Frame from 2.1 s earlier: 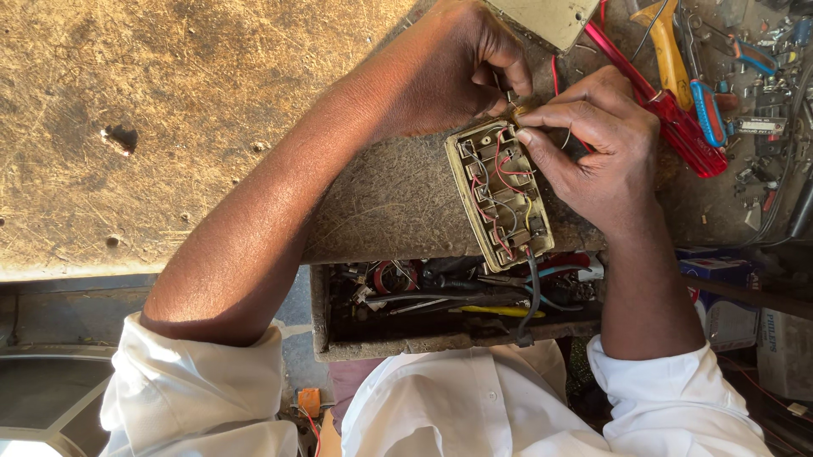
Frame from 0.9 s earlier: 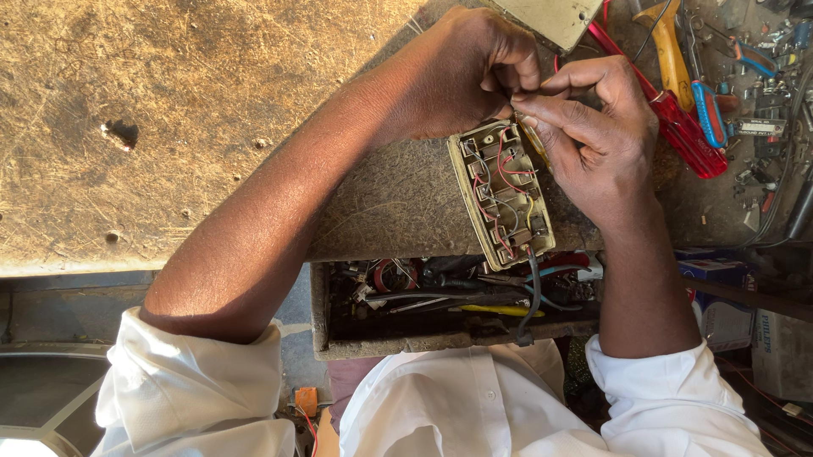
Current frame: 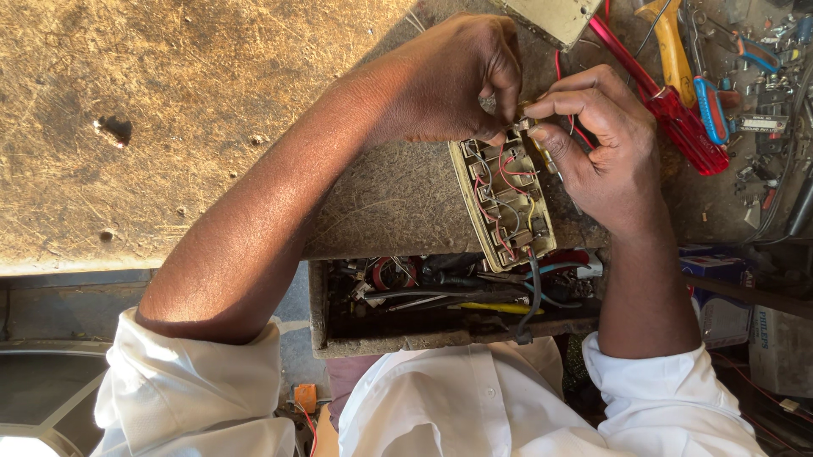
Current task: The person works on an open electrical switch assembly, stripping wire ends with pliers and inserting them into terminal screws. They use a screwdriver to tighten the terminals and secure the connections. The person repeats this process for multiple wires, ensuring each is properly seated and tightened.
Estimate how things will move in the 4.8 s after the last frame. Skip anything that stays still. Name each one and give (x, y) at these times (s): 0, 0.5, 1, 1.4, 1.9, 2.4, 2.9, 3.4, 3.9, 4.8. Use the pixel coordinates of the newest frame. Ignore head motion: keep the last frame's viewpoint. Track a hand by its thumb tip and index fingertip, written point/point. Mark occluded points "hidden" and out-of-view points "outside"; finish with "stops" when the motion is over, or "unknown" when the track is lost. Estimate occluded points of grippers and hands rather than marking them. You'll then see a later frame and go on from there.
open beige switch assembly: (502, 194) (502, 197) (505, 195) (504, 194) (500, 195) (492, 196) (481, 199) stops
small metal terminal clip with wire: (523, 124) (519, 130) (521, 129) (518, 129) (510, 133) (503, 135) (488, 154) (490, 156) (490, 156) hidden
left hand: (500, 143)/(501, 128) (500, 135)/(498, 131) (501, 131)/(500, 129) (505, 131)/(499, 127) (502, 129)/(498, 127) (488, 130)/(487, 127) (485, 133)/(480, 132) (478, 138)/(473, 137) (476, 138)/(472, 137) (484, 129)/(481, 129)
right hand: (526, 128)/(540, 114) (523, 132)/(537, 120) (527, 131)/(538, 119) (527, 129)/(539, 117) (551, 104)/(556, 96) (521, 150)/(524, 129) (494, 162)/(496, 140) (493, 157)/(502, 140) (493, 160)/(504, 143) (520, 140)/(519, 115)

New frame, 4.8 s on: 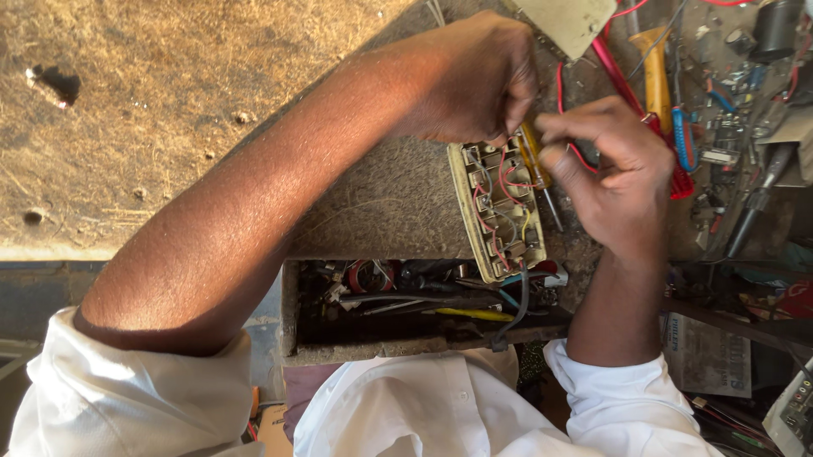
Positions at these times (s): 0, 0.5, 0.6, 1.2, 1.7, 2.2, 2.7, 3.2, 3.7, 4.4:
small metal terminal clip with wire: hidden hidden hidden (572, 109) (561, 120) (549, 124) (539, 129) (535, 134) (523, 133) (515, 139)
right hand: (542, 149)/(548, 123) (560, 102)/(553, 80) (560, 106)/(556, 87) (582, 113)/(585, 94) (571, 125)/(575, 109) (557, 131)/(561, 113) (545, 131)/(554, 114) (544, 134)/(551, 119) (533, 137)/(539, 133) (517, 143)/(530, 129)

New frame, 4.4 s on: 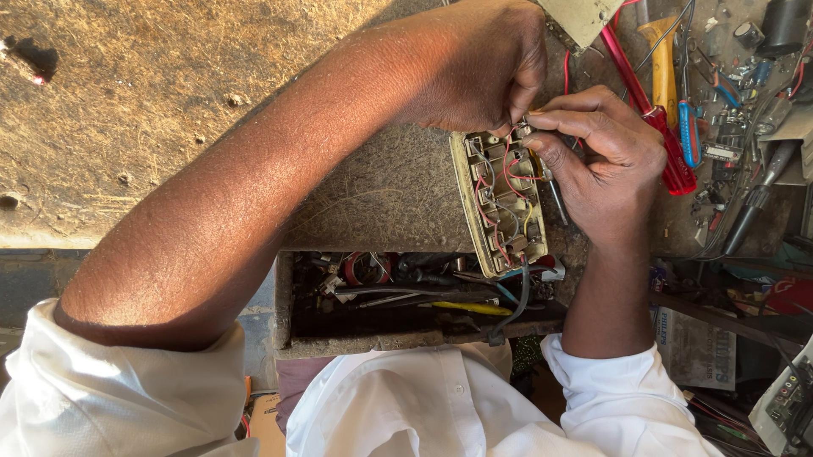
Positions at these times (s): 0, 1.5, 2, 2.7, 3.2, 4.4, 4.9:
right hand: (524, 134)/(539, 120) (525, 132)/(535, 124) (538, 129)/(531, 120) (521, 145)/(525, 129) stops

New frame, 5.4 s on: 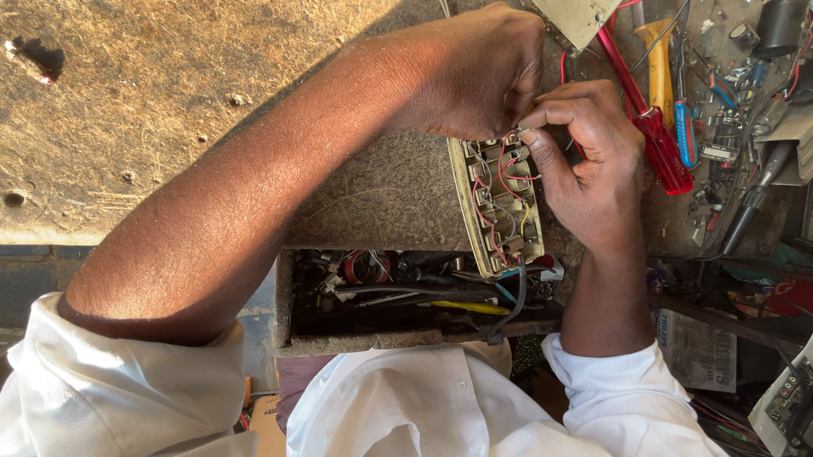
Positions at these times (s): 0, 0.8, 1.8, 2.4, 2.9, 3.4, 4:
left hand: (489, 110)/(491, 128) (500, 134)/(495, 117) (485, 136)/(477, 130) (482, 136)/(476, 133) stops
right hand: (525, 128)/(534, 125) (528, 135)/(523, 130) (509, 143)/(513, 128) (501, 150)/(508, 132) (506, 148)/(512, 135) (496, 148)/(507, 131) (498, 145)/(513, 133)

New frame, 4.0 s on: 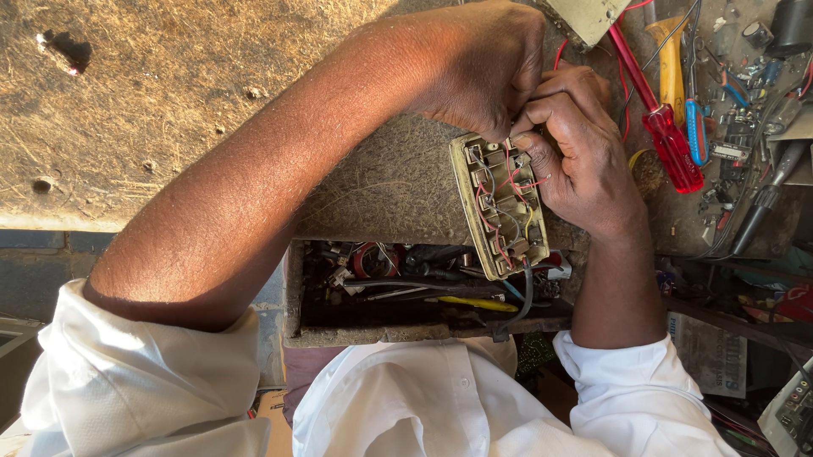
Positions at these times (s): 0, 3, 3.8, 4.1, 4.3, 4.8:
open beige switch assembly: (500, 204) hidden (514, 214) (512, 217) (534, 214) (526, 217)
pliers with blue and orange handles: (706, 94) hidden (809, 123) (634, 293) (475, 287) (390, 299)
right hand: (510, 138)/(524, 127) (717, 216)/(739, 215) outside/(811, 158) (619, 290)/(659, 292) (449, 262)/(489, 256) (350, 279)/(401, 253)

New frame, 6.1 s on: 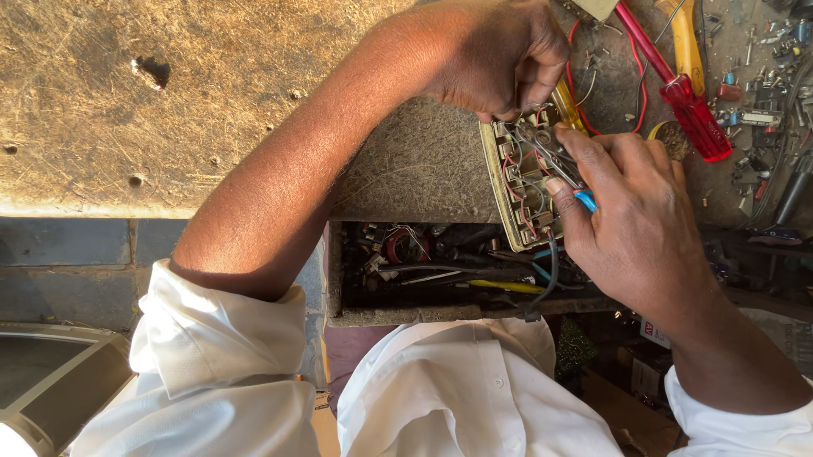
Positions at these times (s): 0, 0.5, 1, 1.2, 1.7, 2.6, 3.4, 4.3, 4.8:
pliers with blue and orange handles: (563, 173) (558, 170) (562, 162) (561, 162) (562, 161) (571, 165) (608, 153) (599, 151) (609, 146)
left hand: (503, 110)/(521, 100) (493, 117)/(518, 103) (493, 117)/(516, 103) (491, 115)/(514, 104) (493, 116)/(518, 103) (495, 113)/(518, 105) (542, 102)/(547, 96) (548, 104)/(547, 97) (550, 102)/(547, 98)
right hand: (555, 189)/(562, 131) (552, 186)/(570, 139) (552, 175)/(563, 154) (552, 174)/(563, 157) (553, 174)/(566, 161) (567, 183)/(581, 152) (597, 169)/(616, 123) (587, 163)/(603, 129) (592, 156)/(611, 139)

